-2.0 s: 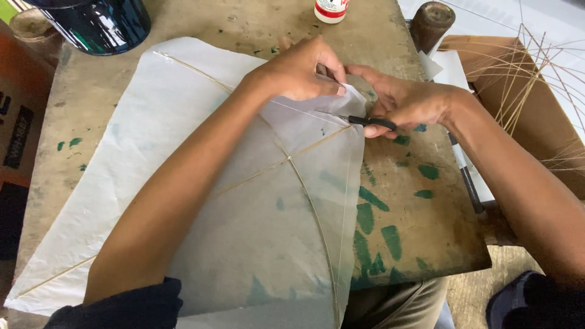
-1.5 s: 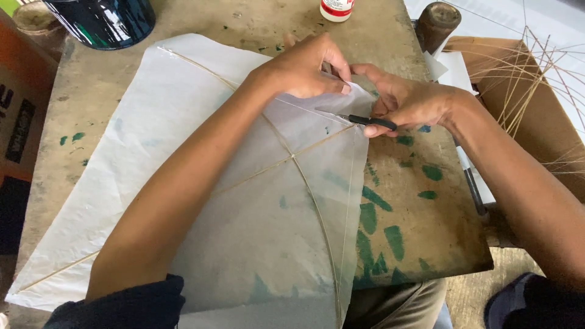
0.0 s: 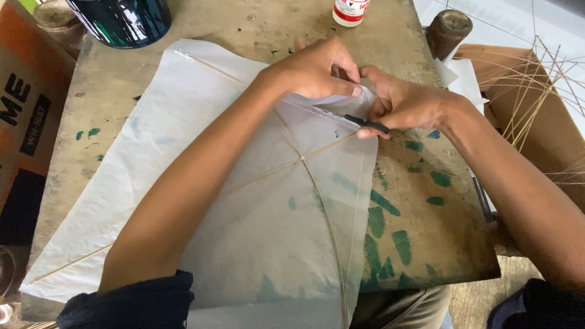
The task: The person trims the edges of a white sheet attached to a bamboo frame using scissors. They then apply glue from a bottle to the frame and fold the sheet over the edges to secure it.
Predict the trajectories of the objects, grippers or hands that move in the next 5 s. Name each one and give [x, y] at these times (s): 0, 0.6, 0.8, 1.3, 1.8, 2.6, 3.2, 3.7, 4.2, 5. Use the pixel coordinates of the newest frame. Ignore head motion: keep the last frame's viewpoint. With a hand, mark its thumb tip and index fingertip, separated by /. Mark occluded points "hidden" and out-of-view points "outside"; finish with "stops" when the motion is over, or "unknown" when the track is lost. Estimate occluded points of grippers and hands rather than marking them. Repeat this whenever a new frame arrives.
black-handled scissors: [356, 121] [347, 112] [347, 111] [345, 108] [340, 109] [333, 107] [325, 105] [322, 103] [318, 101] [312, 99]
narrow strip of white sheet: hidden hidden hidden [337, 88] [336, 88] [333, 88] [327, 86] [325, 85] [322, 86] [320, 85]
left hand: [358, 91]/[353, 94] [321, 80]/[322, 84] [319, 80]/[321, 85] [321, 78]/[324, 82] [323, 78]/[326, 80] [322, 78]/[325, 79] [319, 77]/[324, 77] stops
right hand: [360, 139]/[346, 90] [348, 126]/[334, 79] [349, 126]/[332, 81] [347, 123]/[330, 81] [344, 126]/[323, 81] [337, 122]/[322, 84] [325, 120]/[321, 86] [323, 120]/[321, 87] [319, 116]/[313, 81] [314, 115]/[315, 82]

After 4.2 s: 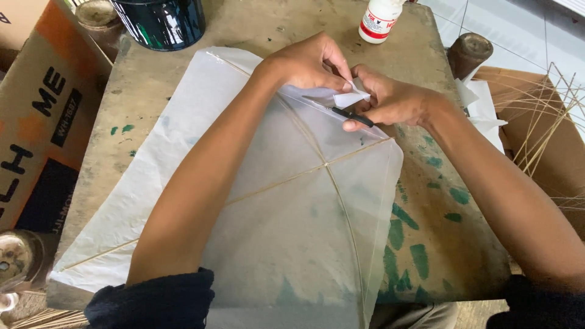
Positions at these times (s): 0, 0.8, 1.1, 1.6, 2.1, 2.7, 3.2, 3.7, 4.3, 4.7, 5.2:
black-handled scissors: [344, 112] [338, 110] [336, 109] [332, 107] [331, 107] [328, 105] [326, 104] [321, 102] [317, 101] [311, 98] [309, 95]
narrow strip of white sheet: [349, 98] [347, 97] [345, 96] [344, 96] [343, 95] [336, 89] [333, 88] [325, 84] [321, 83] [318, 81] [313, 79]
left hand: [347, 88]/[351, 90] [345, 88]/[351, 89] [345, 87]/[352, 88] [345, 87]/[351, 88] [340, 80]/[326, 81] [295, 66]/[302, 72] [295, 67]/[303, 70] stops
right hand: [345, 127]/[340, 93] [339, 126]/[343, 94] [337, 123]/[334, 89] [334, 124]/[319, 77] [332, 122]/[330, 85] [330, 121]/[327, 87] [328, 119]/[322, 89] [322, 117]/[316, 85] [318, 114]/[314, 81] [315, 113]/[312, 79] [309, 109]/[309, 80]

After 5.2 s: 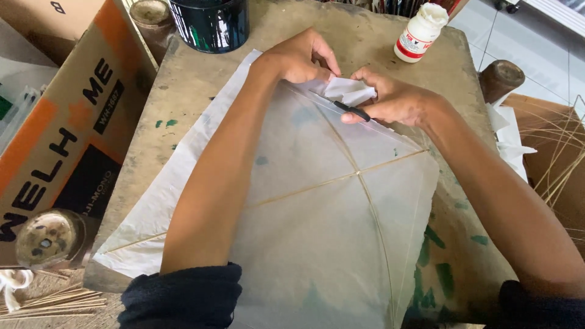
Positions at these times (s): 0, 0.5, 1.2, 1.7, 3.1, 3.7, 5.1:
black-handled scissors: [344, 107] [340, 104] [338, 103] [341, 102] [341, 100] [339, 100] [329, 94]
narrow strip of white sheet: [349, 91] [345, 89] [342, 88] [344, 82] [340, 79] [339, 76] [334, 69]
left hand: [331, 77]/[340, 79] [331, 78]/[340, 79] [323, 65]/[323, 75] [303, 68]/[315, 74] [293, 59]/[299, 64] [293, 62]/[302, 69] [293, 67]/[305, 70]
right hand: [344, 120]/[344, 92] [339, 118]/[343, 90] [337, 116]/[338, 83] [341, 117]/[340, 85] [345, 115]/[336, 83] [338, 115]/[339, 98] [326, 108]/[328, 89]

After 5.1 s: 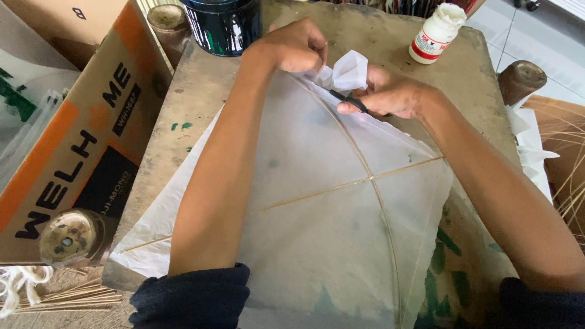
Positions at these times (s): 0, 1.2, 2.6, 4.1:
black-handled scissors: [342, 97] [332, 92] [325, 88] [320, 82]
narrow strip of white sheet: [347, 72] [343, 71] [335, 67] [325, 59]
left hand: [305, 70]/[318, 73] [311, 69]/[317, 72] [281, 53]/[285, 40] [274, 54]/[285, 56]
right hand: [338, 111]/[341, 92] [329, 106]/[331, 86] [322, 103]/[328, 78] [316, 96]/[314, 70]

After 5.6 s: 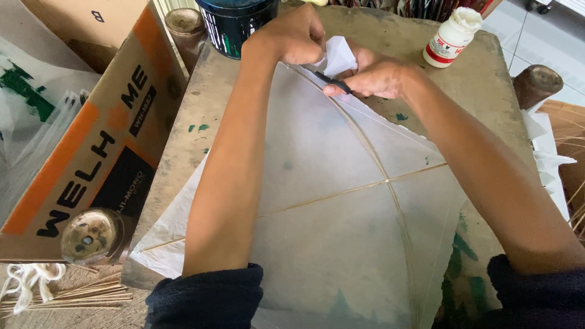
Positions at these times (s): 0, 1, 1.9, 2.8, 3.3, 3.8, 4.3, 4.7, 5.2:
black-handled scissors: [329, 80] [321, 67] [318, 65] [422, 89] [544, 113] outside outside [561, 136] outside
white sheet kite with bamboo frame: [318, 199] [320, 198] [320, 198] [316, 201] [330, 213] stops
narrow strip of white sheet: [337, 57] [336, 45] [332, 45] [415, 69] [482, 94] [527, 123] [557, 159] [544, 149] [573, 163]
left hand: [305, 60]/[308, 62] [301, 52]/[313, 62] [304, 48]/[320, 53] [361, 46]/[371, 57] [441, 103]/[418, 73] [494, 124]/[509, 116] [549, 150]/[558, 152] [537, 162]/[543, 167] [572, 176]/[582, 165]
right hand: [326, 95]/[326, 66] [317, 79]/[329, 67] [309, 77]/[316, 62] [422, 107]/[411, 85] [536, 132]/[551, 75] [574, 130]/outside outside [557, 152]/outside outside

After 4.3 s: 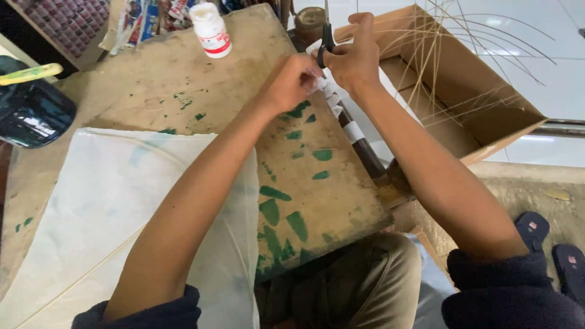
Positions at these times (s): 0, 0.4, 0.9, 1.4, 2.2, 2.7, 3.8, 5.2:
black-handled scissors: [327, 37] [327, 60] [333, 70] [364, 104] [380, 86] [375, 94] [381, 85] [236, 128]
narrow strip of white sheet: [322, 82] [318, 78] [319, 83] [356, 131] [357, 114] [357, 120] hidden hidden
left hand: [315, 78]/[321, 76] [315, 92]/[323, 92] [329, 92]/[327, 80] [357, 135]/[348, 139] [354, 146]/[349, 147] [350, 138]/[346, 141] [347, 146]/[351, 143] [235, 149]/[235, 145]
right hand: [325, 53]/[348, 27] [329, 74]/[353, 49] [331, 91]/[358, 50] [384, 135]/[389, 91] [370, 105]/[396, 79] [367, 115]/[390, 85] [366, 99]/[393, 77] [248, 150]/[243, 109]

